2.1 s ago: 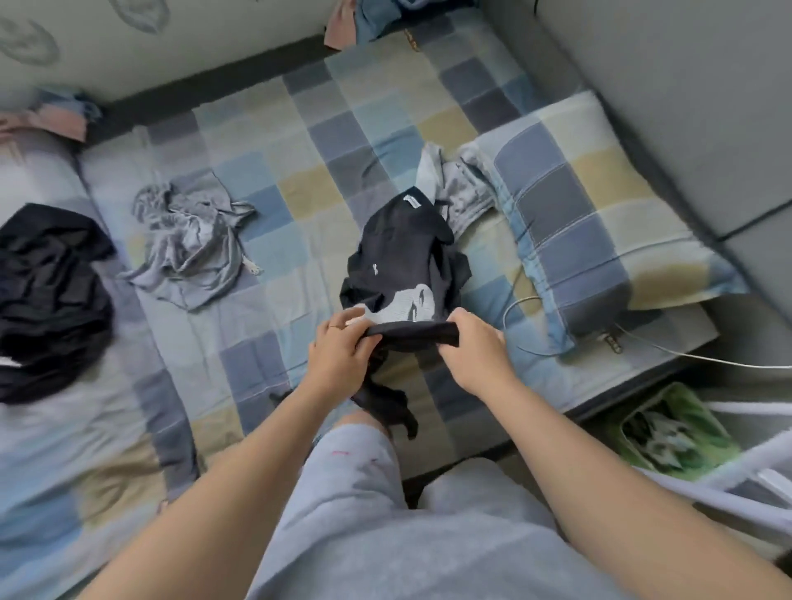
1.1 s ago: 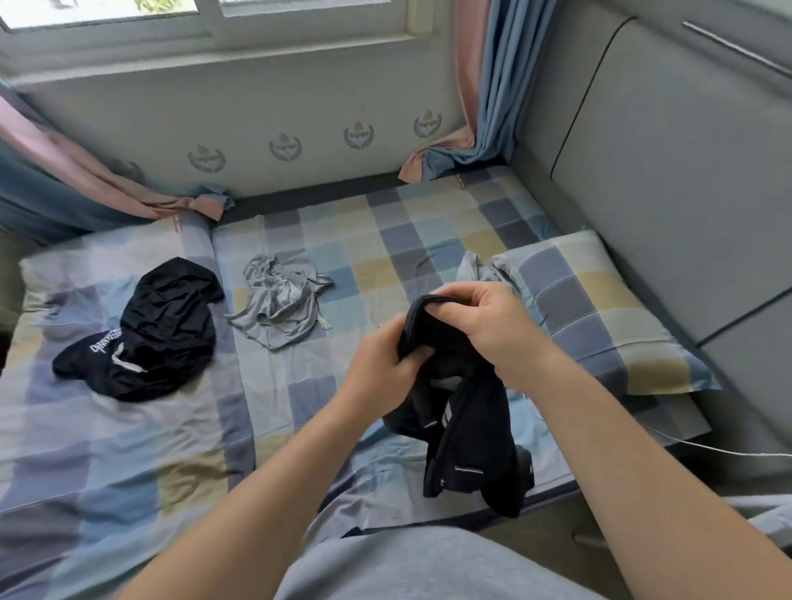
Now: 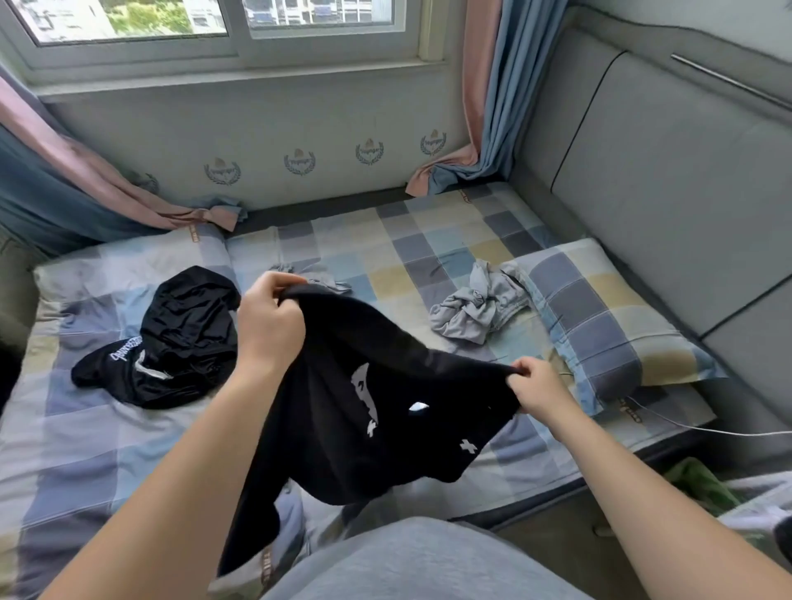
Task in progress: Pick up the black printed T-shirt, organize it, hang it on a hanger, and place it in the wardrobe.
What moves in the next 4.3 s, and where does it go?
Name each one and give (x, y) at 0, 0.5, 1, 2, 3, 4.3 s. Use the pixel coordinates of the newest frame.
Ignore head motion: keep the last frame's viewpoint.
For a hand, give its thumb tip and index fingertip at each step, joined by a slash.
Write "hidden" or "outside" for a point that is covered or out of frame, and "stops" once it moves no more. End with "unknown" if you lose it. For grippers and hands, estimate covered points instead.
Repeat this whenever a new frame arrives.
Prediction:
black T-shirt with white face print: (365, 402) (428, 437) (423, 415) (428, 400) (445, 382) (481, 382)
left hand: (283, 310)/(306, 284) (454, 405)/(446, 383) (421, 337)/(432, 345) (377, 270)/(393, 266) (429, 321)/(435, 318) (475, 391)/(462, 384)
right hand: (513, 382)/(510, 383) (450, 316)/(458, 320) (505, 301)/(507, 283) (471, 412)/(471, 415) (469, 335)/(471, 299) (511, 294)/(496, 291)

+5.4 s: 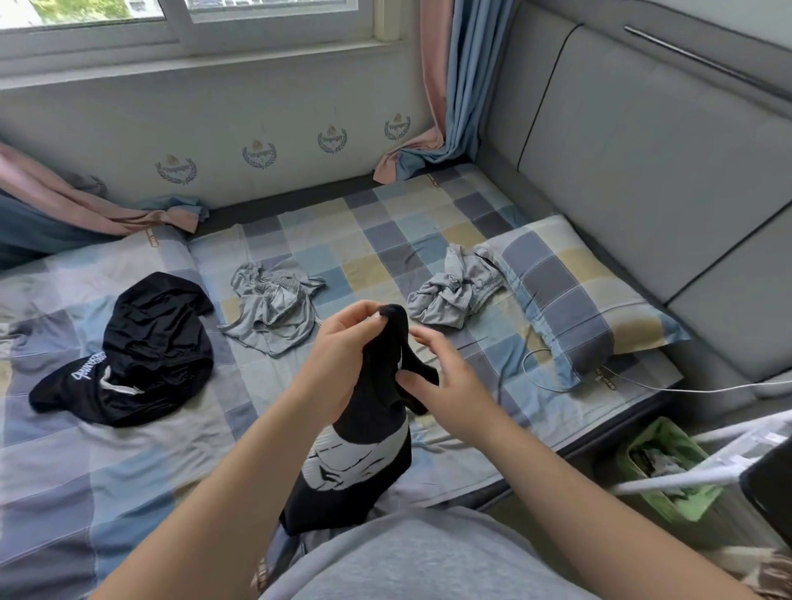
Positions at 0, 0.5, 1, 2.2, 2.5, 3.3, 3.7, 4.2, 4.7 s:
black T-shirt with white face print: (361, 427) (392, 442) (473, 451) hidden hidden hidden hidden hidden hidden
left hand: (385, 319)/(399, 322) (345, 362)/(345, 356) (391, 385)/(406, 394) unknown
right hand: (398, 371)/(399, 332) (469, 390)/(457, 391) (607, 454)/(582, 439) unknown

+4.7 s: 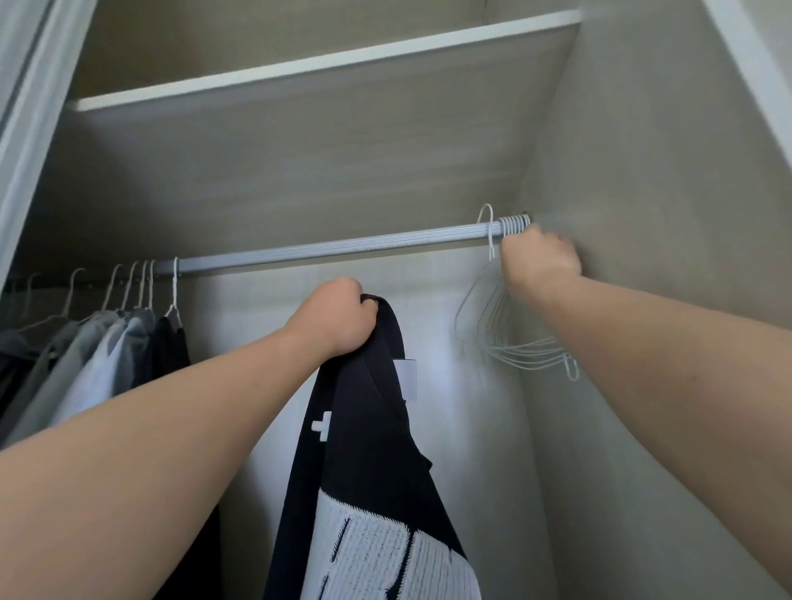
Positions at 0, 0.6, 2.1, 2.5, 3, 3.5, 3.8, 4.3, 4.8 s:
black T-shirt with white face print: (369, 476) (296, 552) hidden hidden hidden hidden hidden hidden hidden
white wire hanger: (486, 297) (441, 296) hidden hidden hidden hidden hidden hidden hidden
left hand: (364, 296)/(350, 316) (260, 290)/(243, 317) unknown
right hand: (528, 255)/(522, 244) (466, 300)/(474, 284) unknown

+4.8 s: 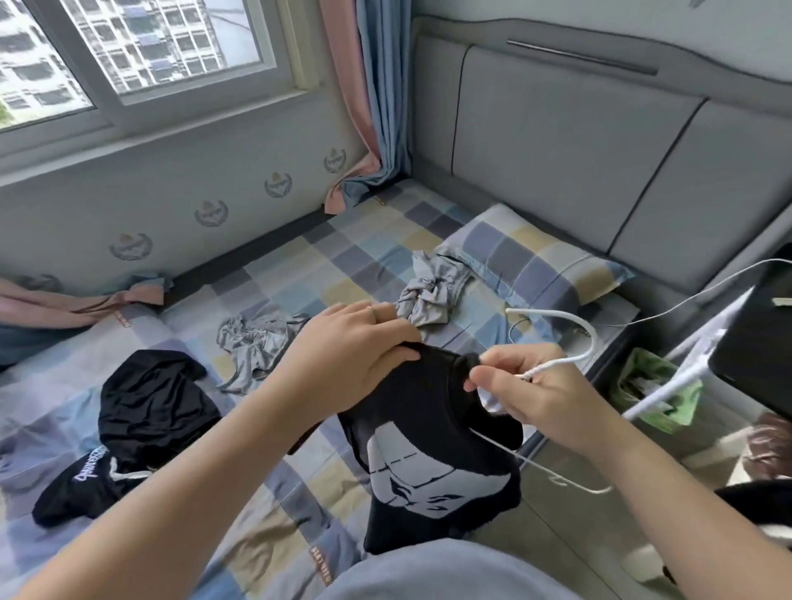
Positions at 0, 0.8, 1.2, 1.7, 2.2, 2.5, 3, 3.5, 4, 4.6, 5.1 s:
black T-shirt with white face print: (433, 452) (385, 448) (401, 437) (401, 439) (383, 447) (376, 446) (415, 456) (448, 470) (473, 464) outside outside
white wire hanger: (501, 402) (441, 374) (418, 350) (426, 346) (386, 364) (369, 384) (435, 381) (500, 390) (551, 432) outside outside
left hand: (418, 341)/(417, 342) (408, 350)/(416, 347) (384, 337)/(393, 336) (400, 337)/(407, 337) (353, 351)/(362, 349) (333, 378)/(345, 369) (388, 373)/(402, 369) (344, 367)/(361, 360) (344, 356)/(368, 356) (632, 472)/(655, 477) outside
right hand: (471, 370)/(470, 391) (487, 363)/(475, 373) (472, 376)/(462, 346) (427, 394)/(434, 389) (478, 428)/(474, 420) (506, 390)/(507, 396) (443, 369)/(462, 370) (509, 364)/(516, 390) (557, 419)/(564, 442) outside unknown

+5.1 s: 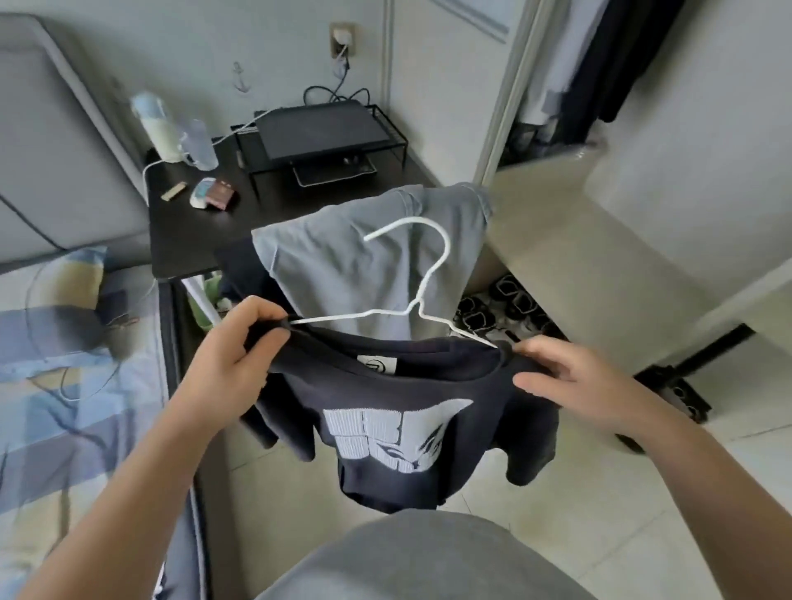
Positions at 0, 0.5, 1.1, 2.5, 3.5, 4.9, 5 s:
black T-shirt with white face print: (402, 421) (528, 357) (616, 274) outside outside outside outside
white wire hanger: (408, 328) (602, 260) (729, 109) outside outside outside outside
left hand: (281, 328)/(288, 326) (464, 246)/(479, 243) (623, 118)/(638, 114) outside outside outside outside
right hand: (514, 376)/(501, 363) (645, 320)/(653, 337) (761, 152)/(756, 187) outside outside outside outside

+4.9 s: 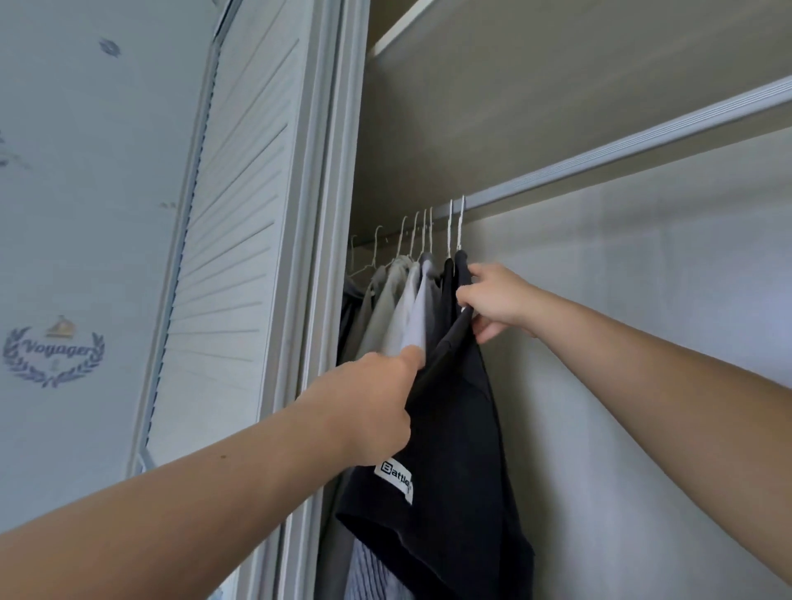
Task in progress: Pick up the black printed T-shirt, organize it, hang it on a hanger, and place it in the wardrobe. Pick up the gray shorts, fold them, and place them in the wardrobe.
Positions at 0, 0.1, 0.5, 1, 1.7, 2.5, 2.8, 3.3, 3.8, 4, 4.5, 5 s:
black T-shirt with white face print: (448, 452) (444, 457) (471, 538) hidden hidden hidden hidden hidden hidden hidden hidden hidden
left hand: (386, 403)/(414, 379) (379, 402)/(406, 377) (235, 522)/(239, 467) unknown
right hand: (463, 300)/(456, 284) (452, 296)/(456, 274) (335, 385)/(353, 318) unknown

